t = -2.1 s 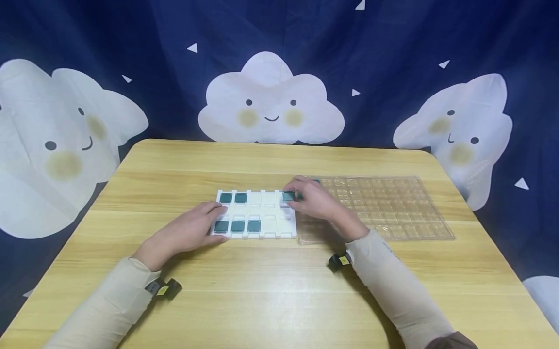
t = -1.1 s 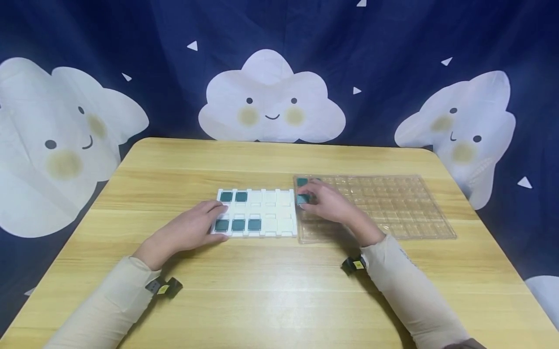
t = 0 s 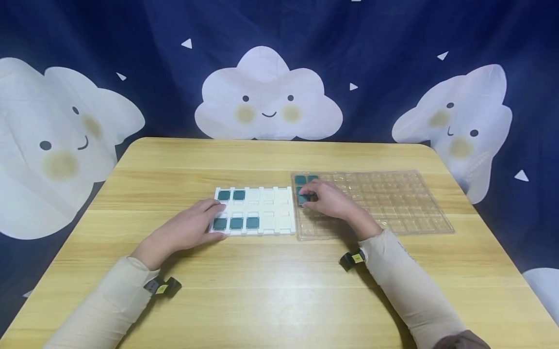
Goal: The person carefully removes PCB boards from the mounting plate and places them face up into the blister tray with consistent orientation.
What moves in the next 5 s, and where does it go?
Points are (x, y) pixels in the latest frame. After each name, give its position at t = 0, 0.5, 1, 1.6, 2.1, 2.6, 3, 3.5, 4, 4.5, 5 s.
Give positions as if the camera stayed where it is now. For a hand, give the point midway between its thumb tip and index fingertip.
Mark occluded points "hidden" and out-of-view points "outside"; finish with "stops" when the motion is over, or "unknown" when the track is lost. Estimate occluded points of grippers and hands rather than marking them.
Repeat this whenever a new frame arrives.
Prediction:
right hand: (300, 201) (300, 201) (300, 201) (300, 200) (293, 199) (278, 202) (266, 208) (252, 217) (248, 224) stops

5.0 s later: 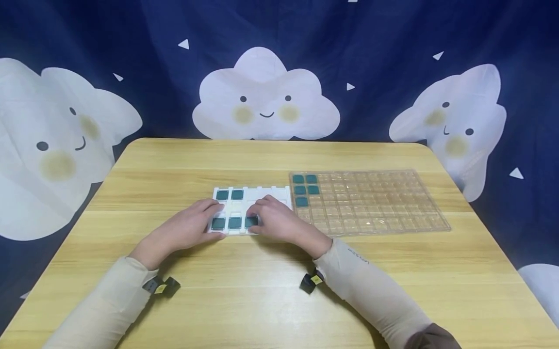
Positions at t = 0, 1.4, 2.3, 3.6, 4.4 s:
green square PCB board: (251, 222) (256, 216) (274, 208) (301, 198) (314, 199)
right hand: (246, 225) (251, 217) (270, 209) (296, 201) (311, 200)

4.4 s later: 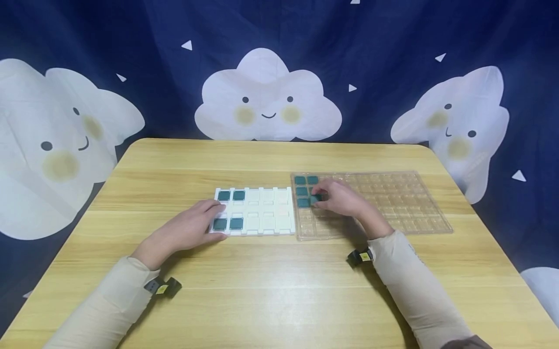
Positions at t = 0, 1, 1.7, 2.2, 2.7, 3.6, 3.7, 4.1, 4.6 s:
right hand: (312, 201) (314, 203) (309, 200) (300, 203) (280, 206) (250, 199) (248, 199) (241, 198) (234, 196)

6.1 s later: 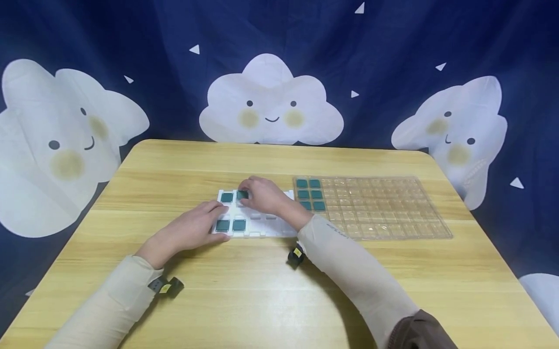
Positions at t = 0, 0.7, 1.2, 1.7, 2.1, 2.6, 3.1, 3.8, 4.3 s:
green square PCB board: (243, 195) (250, 197) (257, 196) (265, 197) (272, 199) (282, 201) (289, 204) (300, 206) (304, 214)
right hand: (237, 196) (245, 198) (252, 198) (261, 198) (268, 199) (277, 202) (285, 206) (296, 208) (302, 216)

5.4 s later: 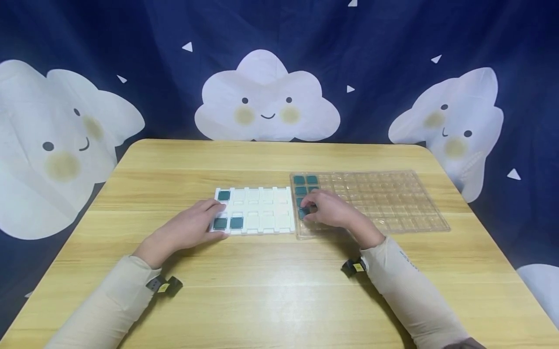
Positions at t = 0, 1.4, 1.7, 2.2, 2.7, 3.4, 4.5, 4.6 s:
right hand: (302, 215) (267, 210) (257, 212) (242, 217) (233, 220) (230, 225) stops

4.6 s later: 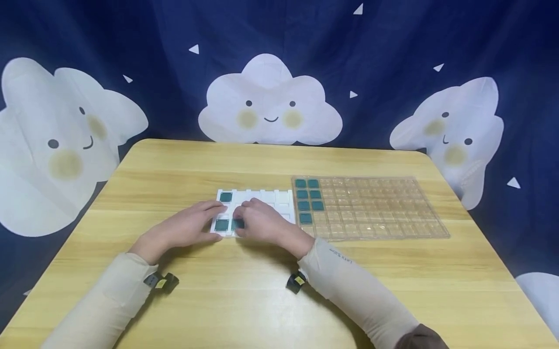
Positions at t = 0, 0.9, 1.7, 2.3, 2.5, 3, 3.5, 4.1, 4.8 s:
green square PCB board: (238, 224) (242, 221) (261, 215) (276, 213) (281, 212) (292, 209) (305, 210) (317, 211) (320, 215)
right hand: (233, 226) (238, 223) (257, 216) (273, 215) (277, 214) (288, 212) (302, 211) (314, 212) (318, 218)

